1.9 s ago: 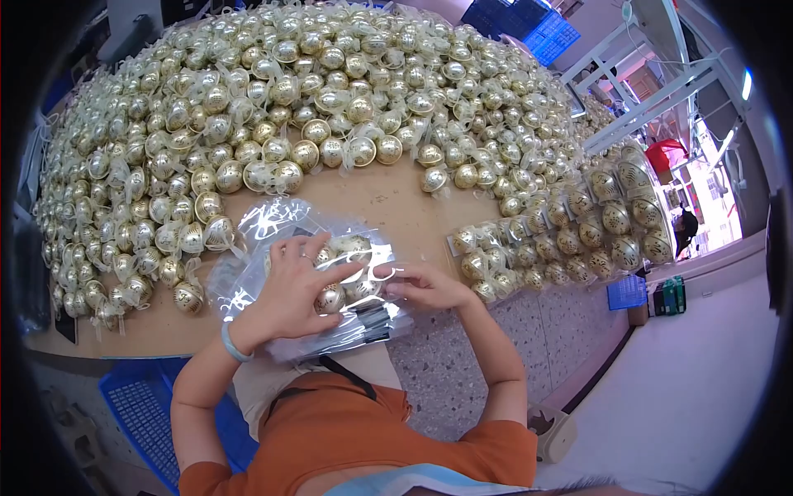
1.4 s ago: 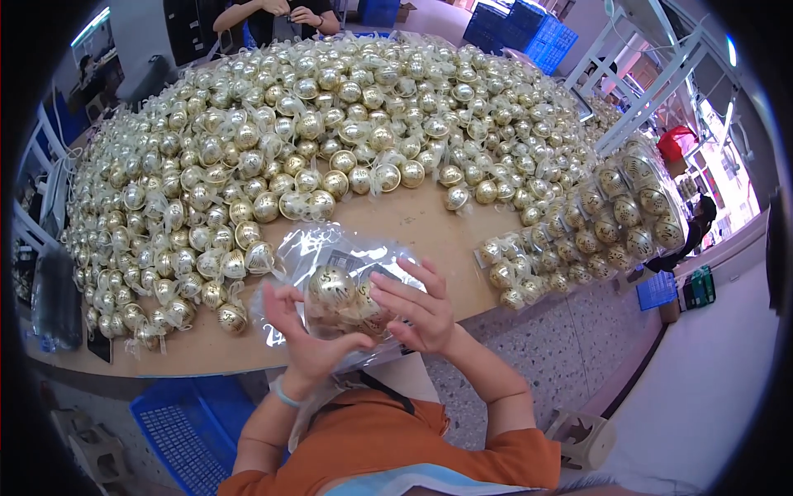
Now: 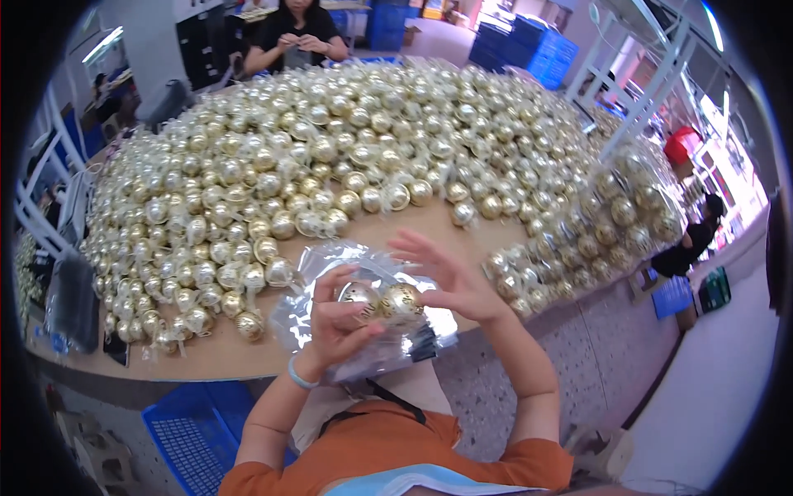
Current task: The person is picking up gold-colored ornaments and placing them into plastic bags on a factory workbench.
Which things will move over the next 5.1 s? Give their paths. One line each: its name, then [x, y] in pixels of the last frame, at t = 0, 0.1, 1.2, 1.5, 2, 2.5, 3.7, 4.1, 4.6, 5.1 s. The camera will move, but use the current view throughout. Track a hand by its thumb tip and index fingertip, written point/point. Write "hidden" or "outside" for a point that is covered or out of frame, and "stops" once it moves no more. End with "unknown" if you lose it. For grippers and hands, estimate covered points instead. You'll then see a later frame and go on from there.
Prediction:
clear plastic bag of gold ornaments: [378, 305] [381, 306] [375, 315] [364, 317] [341, 275] [451, 330] hidden hidden hidden hidden
stack of bagged gold ornaments: [591, 236] [591, 236] [591, 236] [591, 236] [591, 236] [591, 236] [581, 234] [600, 237] [601, 229] [606, 227]
left hand: [385, 331]/[364, 303] [385, 333]/[361, 304] [351, 317]/[339, 295] [342, 330]/[329, 318] [353, 319]/[355, 331] [455, 324]/[479, 313] [517, 276]/[487, 262] [544, 271]/[510, 259] [551, 267]/[516, 256] [477, 238]/[499, 209]
right hand: [414, 299]/[395, 239] [397, 308]/[385, 268] [400, 332]/[396, 299] [395, 327]/[396, 316] [392, 306]/[396, 296] [476, 335]/[463, 306] [599, 267]/[600, 256] [607, 253]/[601, 244] [624, 256]/[618, 246] [535, 156]/[533, 147]

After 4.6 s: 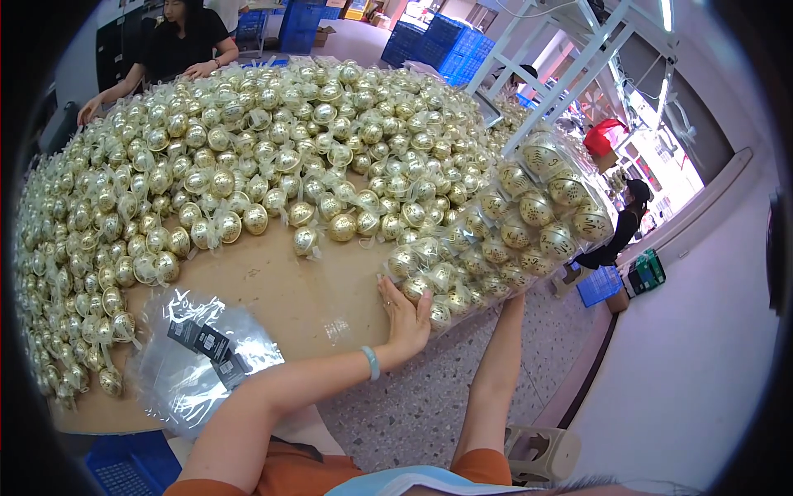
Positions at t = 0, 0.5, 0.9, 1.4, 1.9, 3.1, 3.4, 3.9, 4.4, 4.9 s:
clear plastic bag with black label: hidden hidden hidden hidden [215, 365] [211, 368] [215, 368] [207, 382] [162, 412] [165, 418]
left hand: [427, 292]/[385, 279] [332, 263]/[356, 226] [363, 252]/[383, 225] [287, 235]/[295, 218] [183, 378]/[149, 330] [205, 392]/[203, 356] [238, 403]/[218, 348] [183, 398]/[169, 341] [127, 431]/[130, 408] [167, 456]/[153, 448]
right hand: [532, 262]/[524, 251] [397, 157]/[398, 145] [440, 146]/[446, 146] [360, 148]/[364, 151] [291, 329]/[303, 297] [239, 390]/[221, 374] [253, 359]/[256, 327] [206, 404]/[202, 363] [157, 454]/[153, 363] [170, 407]/[133, 402]

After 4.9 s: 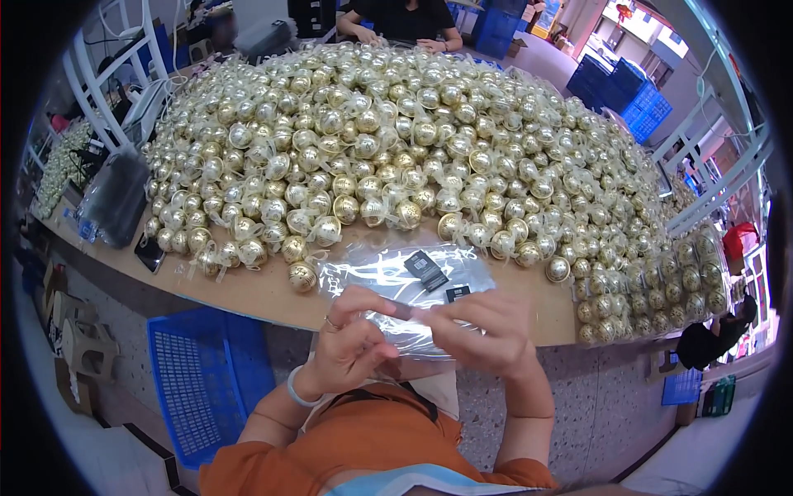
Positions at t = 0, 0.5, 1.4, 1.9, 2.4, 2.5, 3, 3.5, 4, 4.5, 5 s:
clear plastic bag with black label: [399, 325] [396, 354] [385, 353] [368, 357] [333, 305] [332, 296] [365, 281] [390, 289] [403, 284] [418, 295] [414, 294]
gold ornament with ribbon: hidden hidden hidden hidden hidden hidden hidden [423, 177] [447, 195] [537, 311] [543, 299]
left hand: [400, 357]/[380, 347] [374, 396]/[361, 351] [352, 354]/[349, 347] [401, 405]/[355, 406] [393, 359]/[342, 388] [393, 359]/[347, 386] [337, 306]/[312, 294] [380, 313]/[359, 270] [410, 340]/[435, 282] [407, 360]/[423, 328] [399, 338]/[409, 305]
right hand: [441, 315]/[425, 298] [398, 325]/[382, 310] [408, 375]/[397, 345] [402, 370]/[403, 354] [404, 342]/[407, 338] [403, 335]/[405, 311] [356, 226]/[347, 194] [420, 197]/[421, 161] [452, 208]/[448, 171] [522, 318]/[547, 290] [536, 302]/[544, 276]

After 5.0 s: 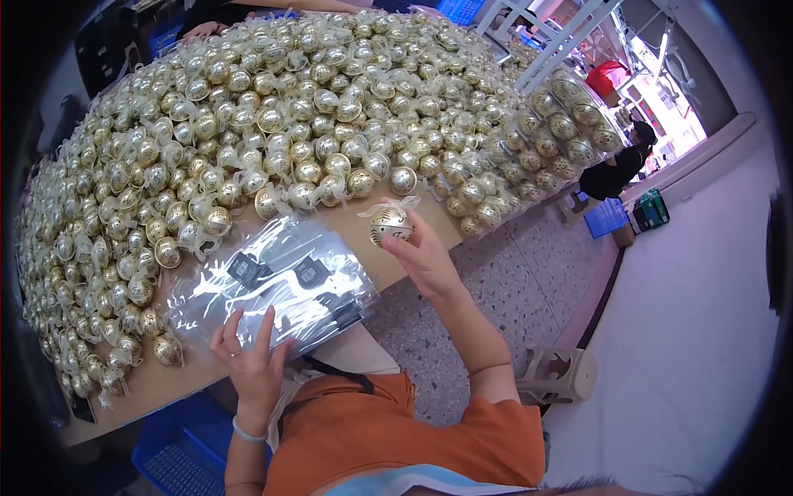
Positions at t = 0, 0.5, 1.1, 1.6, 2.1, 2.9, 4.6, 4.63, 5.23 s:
clear plastic bag with black label: [270, 291] [271, 298] [272, 294] [269, 291] [270, 291] [274, 288] [256, 276] [258, 270] [256, 293]
gold ornament with ribbon: [390, 226] [365, 263] [309, 309] [279, 310] [270, 289] [271, 283] hidden hidden [259, 277]
gold ornament with ribbon: [169, 350] [169, 350] [169, 350] [169, 350] [169, 350] [169, 350] [164, 349] [167, 346] [262, 227]
left hand: [281, 344]/[265, 311] [280, 338]/[263, 292] [289, 343]/[281, 295] [293, 339]/[285, 291] [295, 339]/[284, 291] [297, 338]/[290, 290] [296, 322]/[287, 289] [299, 318]/[291, 286] [297, 332]/[287, 283]
right hand: [382, 235]/[381, 200] [375, 268]/[369, 232] [326, 319]/[304, 294] [303, 318]/[290, 290] [287, 304]/[267, 271] [295, 300]/[280, 276] [203, 354]/[184, 371] [199, 356]/[184, 369] [274, 230]/[259, 200]

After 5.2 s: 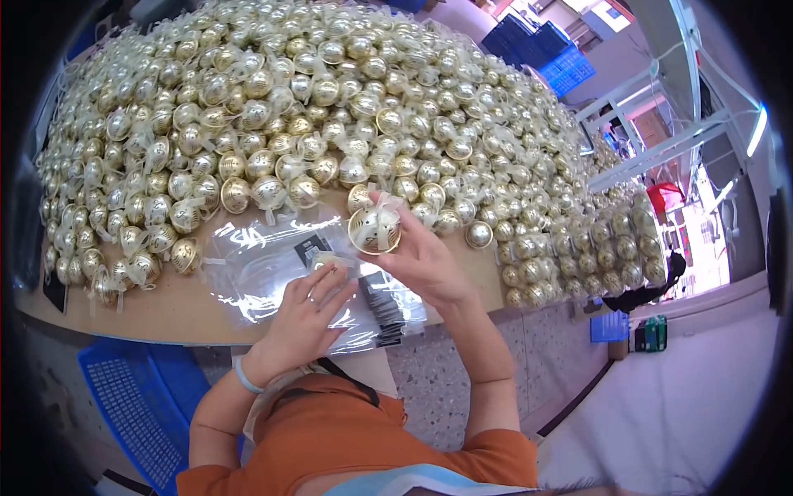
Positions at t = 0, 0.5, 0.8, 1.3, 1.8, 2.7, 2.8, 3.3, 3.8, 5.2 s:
gold ornament with ribbon: [374, 229] [404, 294] [372, 306] [333, 315] hidden hidden hidden hidden hidden hidden
gold ornament with ribbon: [460, 213] [460, 213] [460, 213] [460, 213] [474, 227] [350, 270] [353, 269] [378, 274] [350, 265] [346, 265]
gold ornament with ribbon: [424, 215] [424, 215] [424, 215] [424, 215] [424, 215] [424, 215] [424, 215] [424, 215] [424, 215] [365, 297]
left hand: [337, 332]/[354, 285] [337, 330]/[350, 279] [337, 333]/[355, 286] [336, 332]/[355, 286] [334, 332]/[356, 286] [334, 330]/[369, 291] [334, 329]/[368, 289] [334, 330]/[368, 285] [333, 325]/[366, 287] [338, 327]/[372, 294]
right hand: [387, 239]/[370, 198] [406, 317]/[402, 277] [385, 316]/[361, 288] [431, 249]/[417, 232] [453, 239]/[475, 213] [371, 296]/[362, 257] [375, 293]/[363, 256] [377, 292]/[375, 254] [393, 284]/[385, 258] [387, 306]/[382, 284]

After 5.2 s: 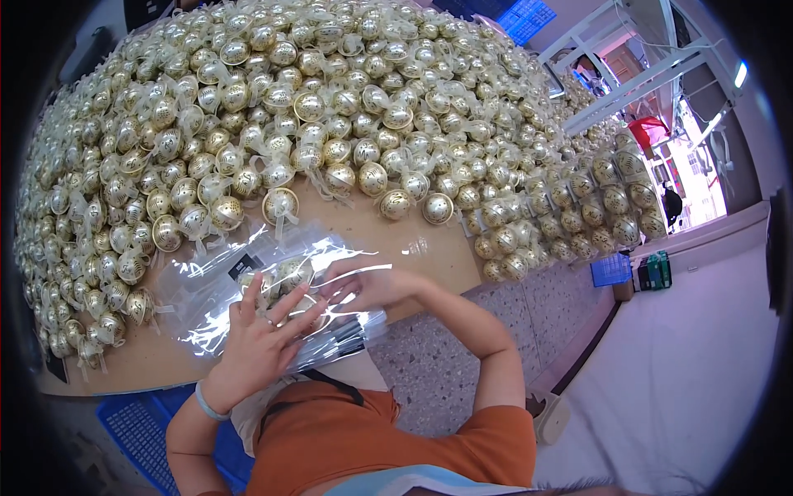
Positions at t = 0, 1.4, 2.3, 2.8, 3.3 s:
gold ornament with ribbon: [395, 205] [326, 259] stops
gold ornament with ribbon: [436, 208] [436, 208] [426, 234] [411, 251] [382, 263]
left hand: [295, 344]/[318, 306] [315, 336]/[339, 297] [314, 327]/[338, 284] stops
right hand: [345, 311]/[336, 287] [340, 281]/[340, 244] [443, 240]/[431, 208] [405, 266]/[411, 228] [388, 288]/[386, 247]

